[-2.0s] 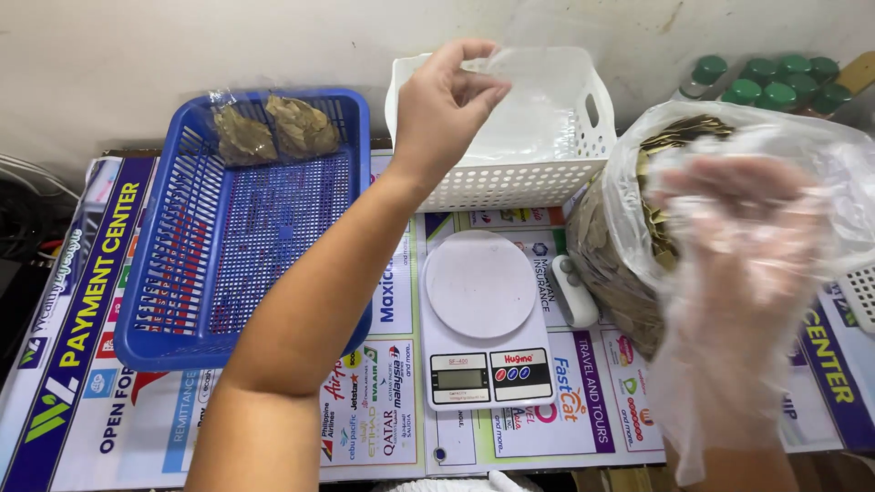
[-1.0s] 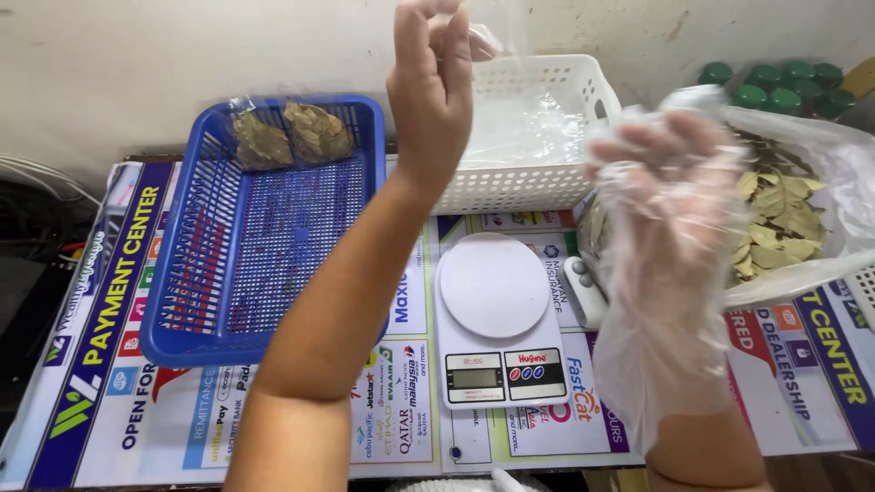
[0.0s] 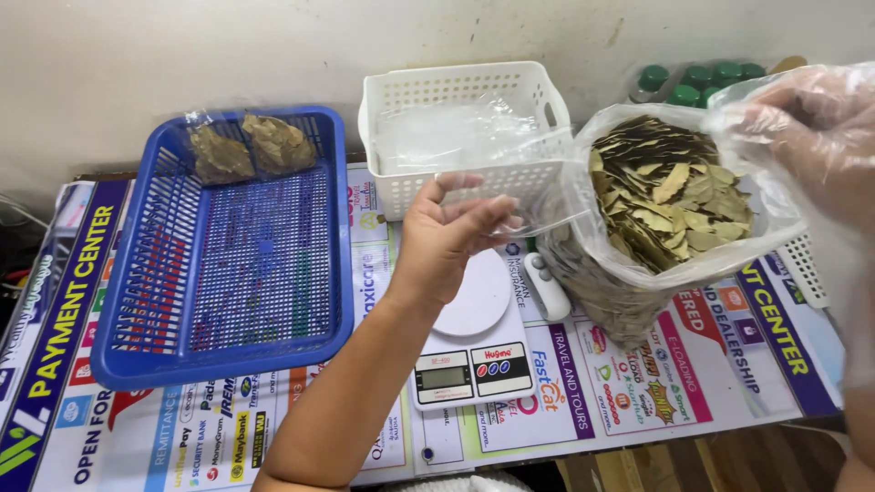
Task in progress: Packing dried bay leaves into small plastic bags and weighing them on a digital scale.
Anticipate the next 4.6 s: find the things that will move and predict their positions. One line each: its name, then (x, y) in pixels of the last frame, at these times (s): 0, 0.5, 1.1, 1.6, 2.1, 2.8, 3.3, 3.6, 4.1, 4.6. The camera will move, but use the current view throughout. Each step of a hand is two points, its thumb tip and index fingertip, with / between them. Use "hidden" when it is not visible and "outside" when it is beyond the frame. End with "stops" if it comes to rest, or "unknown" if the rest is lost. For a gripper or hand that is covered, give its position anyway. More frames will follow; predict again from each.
small clear plastic bag: (526, 191) (503, 209) (516, 191) (555, 191) (564, 197) (560, 179) (559, 188) (559, 186) (529, 208) (536, 200)
bunch of long dried bay leaves: hidden hidden (684, 141) (730, 85) (685, 92) (709, 106) (657, 185) hidden hidden hidden
left hand: (502, 209)/(474, 185) (487, 217)/(463, 203) (508, 204)/(481, 192) (547, 204)/(515, 186) (549, 208)/(523, 190) (560, 194)/(527, 177) (552, 196)/(523, 179) (561, 213)/(525, 177) (489, 191)/(479, 196) (479, 184)/(469, 188)
right hand: (748, 121)/(732, 126) (668, 165)/(676, 152) (707, 128)/(704, 115) (771, 80)/(760, 90) (715, 101)/(736, 85) (721, 135)/(756, 117) (677, 168)/(707, 140) (602, 169)/(617, 158) (621, 152)/(618, 154) (621, 193)/(640, 176)

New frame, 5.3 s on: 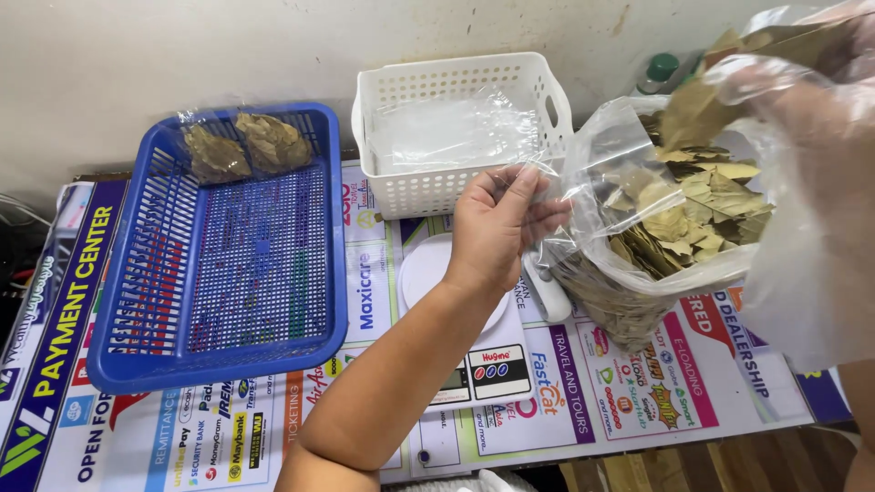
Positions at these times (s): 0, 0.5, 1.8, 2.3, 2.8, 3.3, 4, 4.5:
small clear plastic bag: (602, 178) (593, 172) (579, 207) (540, 198) (547, 198) (602, 200) (620, 198) (615, 187)
bunch of dried bay leaves: (738, 82) (714, 94) (583, 214) (540, 199) (544, 202) (598, 204) (615, 212) hidden
bunch of dried bay leaves: hidden hidden hidden hidden (698, 116) (771, 78) (652, 155) (615, 173)
left hand: (532, 171)/(524, 178) (526, 167)/(513, 171) (542, 204)/(532, 178) (507, 208)/(496, 173) (514, 201)/(506, 165) (562, 203)/(556, 169) (602, 201)/(593, 168) (593, 198)/(577, 170)
right hand: (728, 84)/(767, 43) (706, 79)/(724, 75) (636, 173)/(630, 163) (671, 155)/(668, 117) (731, 108)/(697, 102) (809, 64)/(803, 39) (679, 149)/(666, 144) (647, 135)/(664, 115)

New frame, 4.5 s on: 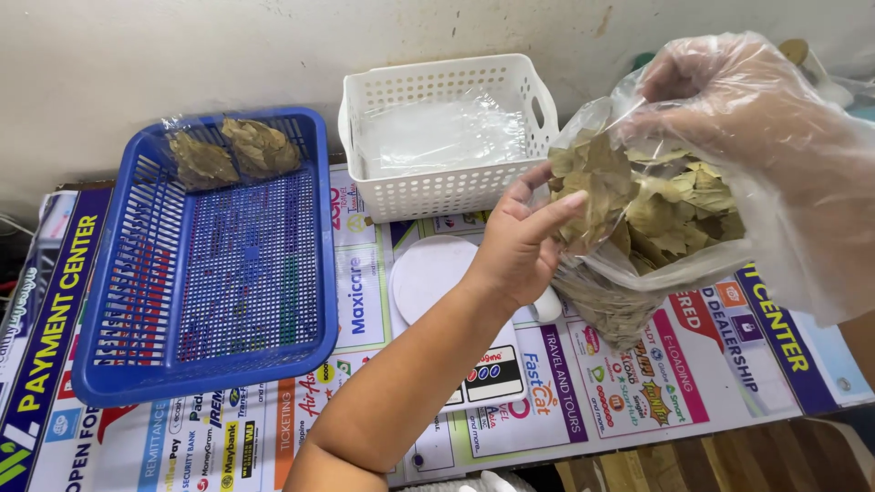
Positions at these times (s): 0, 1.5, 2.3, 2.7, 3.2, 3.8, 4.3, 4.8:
small clear plastic bag: (595, 184) (518, 197) (508, 194) (504, 194) (504, 195) (503, 186) (526, 193) (545, 196)
bunch of dried bay leaves: hidden hidden hidden hidden (617, 172) (622, 157) (682, 118) (669, 102)
left hand: (573, 196)/(558, 168) (522, 223)/(490, 179) (507, 217)/(500, 179) (503, 217)/(495, 180) (501, 216)/(492, 181) (501, 208)/(490, 171) (523, 216)/(512, 180) (538, 226)/(523, 182)
right hand: (624, 133)/(640, 112) (632, 177)/(628, 174) (610, 188)/(627, 129) (639, 156)/(637, 139) (623, 207)/(625, 163) (624, 151)/(634, 145) (713, 109)/(714, 109) (702, 75)/(698, 78)

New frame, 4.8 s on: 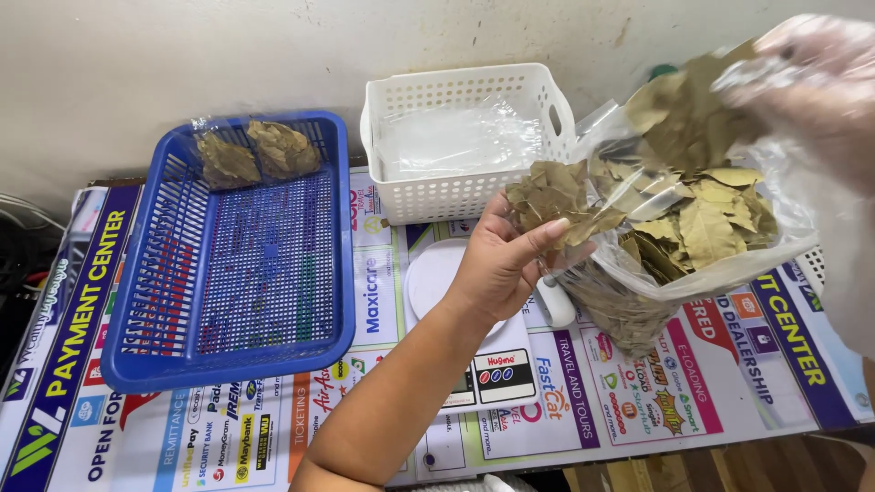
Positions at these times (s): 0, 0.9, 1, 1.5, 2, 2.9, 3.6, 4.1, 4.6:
small clear plastic bag: (567, 201) (571, 201) (567, 199) (576, 209) (579, 200) (585, 207) (576, 199) (583, 214) (563, 194)
bunch of dried bay leaves: (690, 112) (647, 140) (648, 138) (639, 154) (620, 175) (612, 193) (600, 183) hidden hidden
left hand: (560, 230)/(545, 187) (568, 227)/(546, 185) (566, 227)/(547, 183) (563, 238)/(555, 195) (574, 236)/(554, 188) (574, 243)/(552, 193) (567, 242)/(545, 189) (579, 254)/(558, 192) (551, 219)/(542, 192)
right hand: (724, 87)/(720, 89) (649, 132)/(678, 129) (656, 135)/(682, 132) (660, 147)/(680, 120) (665, 177)/(670, 158) (650, 151)/(656, 133) (690, 145)/(710, 137) (623, 167)/(652, 176) (678, 137)/(688, 117)

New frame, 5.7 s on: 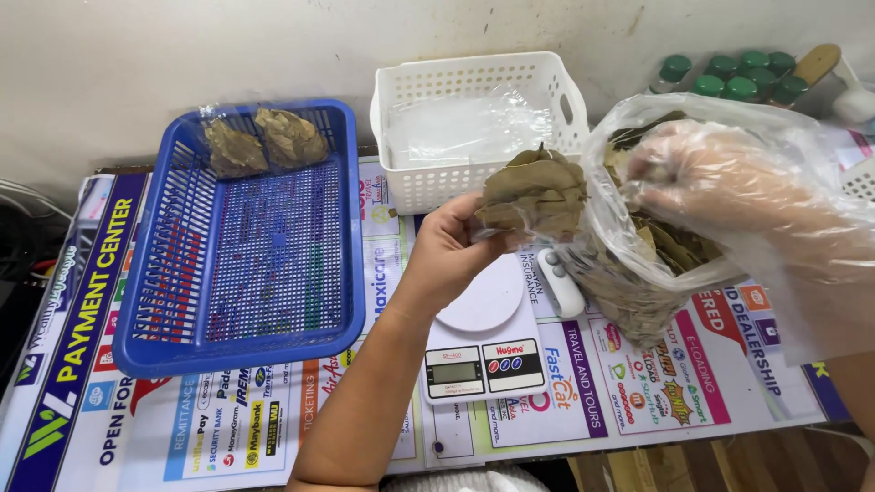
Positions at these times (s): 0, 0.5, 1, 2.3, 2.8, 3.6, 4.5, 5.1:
small clear plastic bag: (536, 195) (587, 200) (593, 206) (594, 217) (595, 212) (593, 229) (590, 227) (522, 211)
single dried bay leaf: hidden (736, 82) (675, 113) (639, 134) (636, 188) hidden hidden hidden
left hand: (524, 238)/(524, 202) (573, 245)/(575, 202) (581, 247)/(576, 202) (579, 249)/(581, 217) (572, 242)/(578, 215) (572, 272)/(574, 204) (551, 247)/(564, 211) (371, 252)/(383, 229)
right hand: (633, 191)/(625, 186) (781, 47)/(805, 36) (813, 85)/(858, 60) (687, 88)/(683, 86) (657, 171)/(651, 169) (657, 163)/(644, 157) (673, 167)/(652, 120) (588, 207)/(594, 192)

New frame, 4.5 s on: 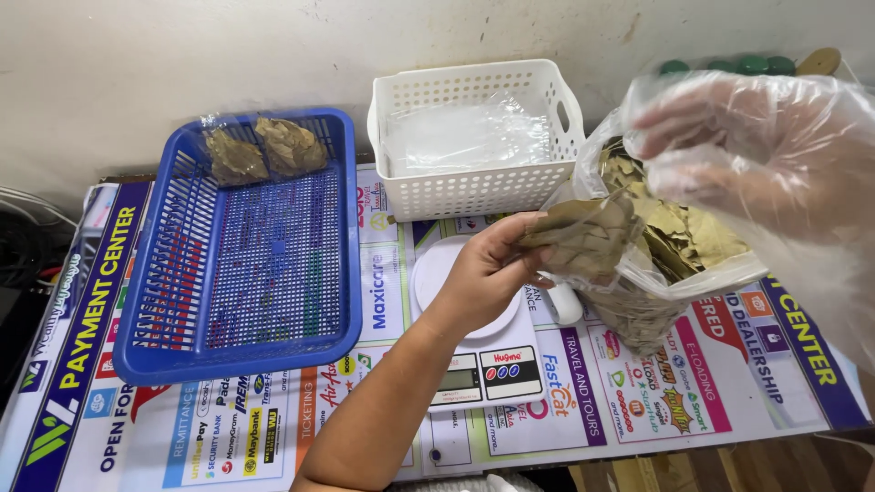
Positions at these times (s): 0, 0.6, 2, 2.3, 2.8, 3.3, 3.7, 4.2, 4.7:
small clear plastic bag: (584, 235) (513, 221) (465, 294) (453, 292) (428, 300) (257, 164) (232, 153) (247, 158) (237, 158)
left hand: (546, 255)/(559, 219) (362, 263)/(372, 241) (473, 354)/(442, 344) (463, 335)/(432, 317) (434, 316)/(418, 295) (236, 176)/(224, 159) (206, 164)/(194, 140) (257, 196)/(261, 175) (241, 203)/(252, 201)
right hand: (662, 178)/(642, 131) (579, 217)/(585, 203) (463, 249)/(473, 240) (461, 264)/(465, 262) (417, 307)/(412, 189) (266, 121)/(283, 138) (250, 144)/(247, 153) (242, 147)/(247, 139) (246, 89)/(238, 89)

